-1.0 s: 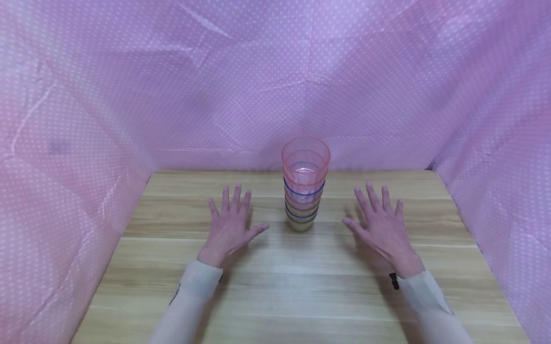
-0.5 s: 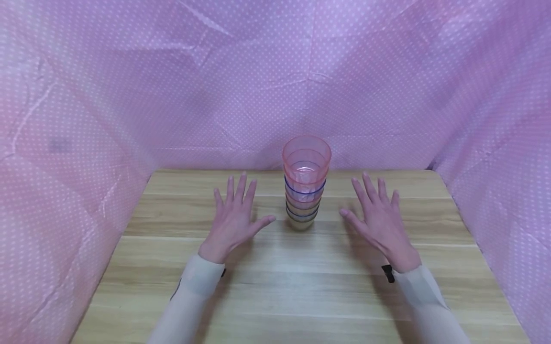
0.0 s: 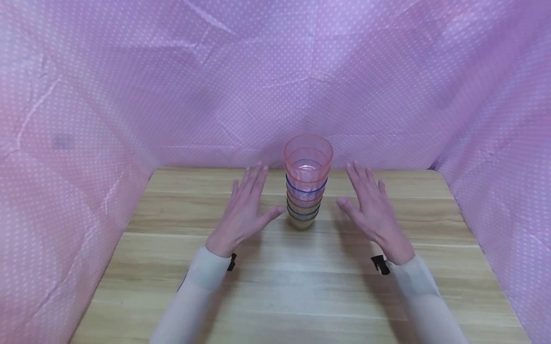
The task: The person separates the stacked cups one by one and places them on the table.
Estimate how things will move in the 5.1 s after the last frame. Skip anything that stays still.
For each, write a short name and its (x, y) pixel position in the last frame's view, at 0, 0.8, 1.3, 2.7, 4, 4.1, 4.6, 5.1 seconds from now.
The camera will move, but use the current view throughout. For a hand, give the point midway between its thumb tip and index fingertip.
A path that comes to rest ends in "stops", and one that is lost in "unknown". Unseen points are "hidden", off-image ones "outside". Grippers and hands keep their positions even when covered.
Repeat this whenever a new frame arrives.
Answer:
translucent pink plastic cup: (308, 160) (308, 160) (308, 160) (308, 159) (308, 159) (309, 159) (312, 152) (314, 147)
left hand: (272, 185) (291, 170) (295, 169) stops
right hand: (343, 180) (336, 156) (324, 153) (311, 159) (311, 159) (312, 158) (317, 151) (320, 142)

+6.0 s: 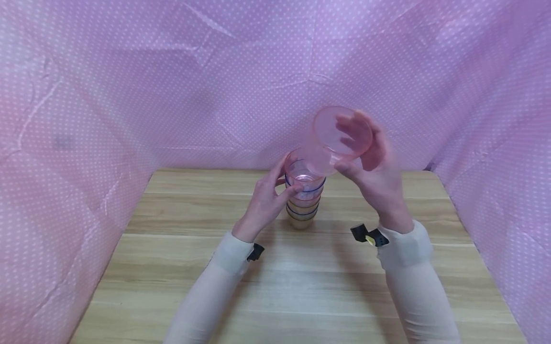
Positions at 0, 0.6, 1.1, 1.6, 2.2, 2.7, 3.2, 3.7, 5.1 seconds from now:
translucent pink plastic cup: (337, 140) (374, 152) hidden hidden (361, 195) (356, 201) (353, 204) (351, 205) (349, 211)
right hand: (343, 138) (382, 151) (390, 169) (383, 183) (366, 196) (361, 198) (356, 202) (355, 203) (352, 209)

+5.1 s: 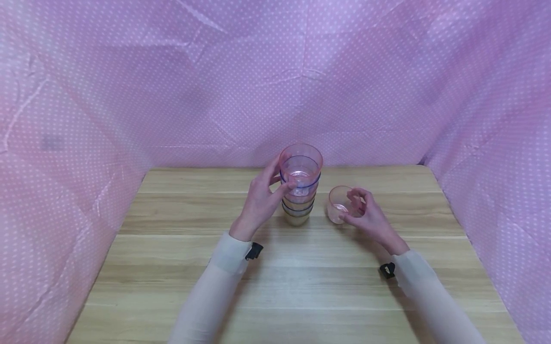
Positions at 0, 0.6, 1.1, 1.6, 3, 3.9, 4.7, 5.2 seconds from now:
right hand: (347, 205) (352, 199) (355, 184) (337, 176) (310, 166) (304, 164) stops

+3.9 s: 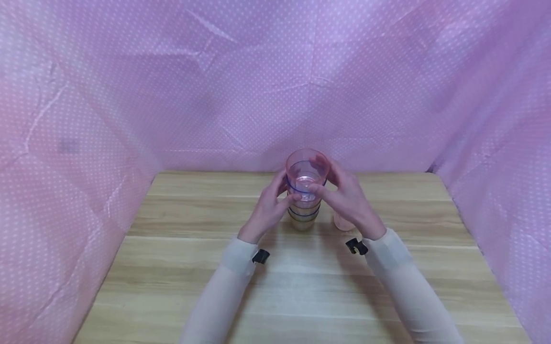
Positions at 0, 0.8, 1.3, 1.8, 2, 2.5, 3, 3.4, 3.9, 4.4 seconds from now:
translucent pink plastic cup: (307, 173) (307, 173) (306, 172) (307, 172) (307, 172) (309, 169) (313, 163) (318, 159) (328, 155) (349, 157)
right hand: (311, 170) (308, 172) (309, 172) (309, 172) (310, 171) (312, 169) (318, 163) (320, 157) (332, 154) (351, 156)

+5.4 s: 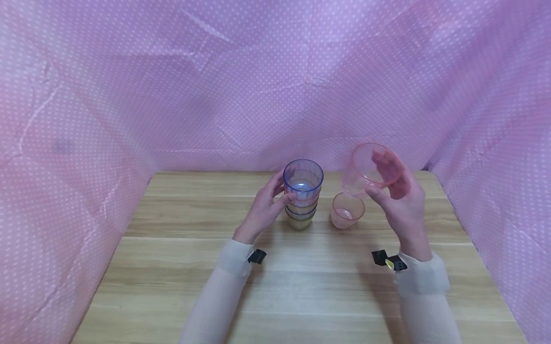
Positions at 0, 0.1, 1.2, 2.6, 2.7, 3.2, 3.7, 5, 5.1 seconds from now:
translucent pink plastic cup: (371, 170) (373, 171) (387, 182) (398, 194) (398, 194) (394, 200) (388, 205) (381, 210) (381, 210)
right hand: (374, 169) (375, 170) (391, 181) (404, 194) (404, 195) (402, 199) (394, 205) (385, 211) (384, 211)

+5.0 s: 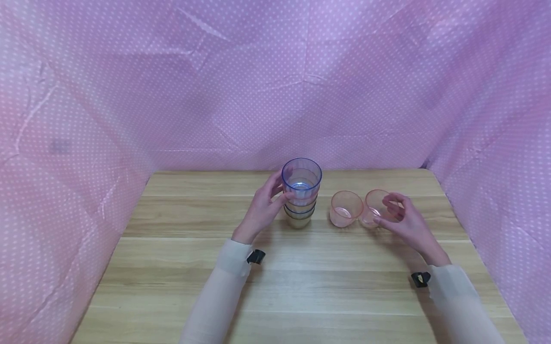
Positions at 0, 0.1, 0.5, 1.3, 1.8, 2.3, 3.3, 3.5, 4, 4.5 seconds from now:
right hand: (383, 209) (383, 209) (383, 210) (388, 204) (393, 193) (373, 192) (316, 177) (313, 176) (305, 178) (305, 179)

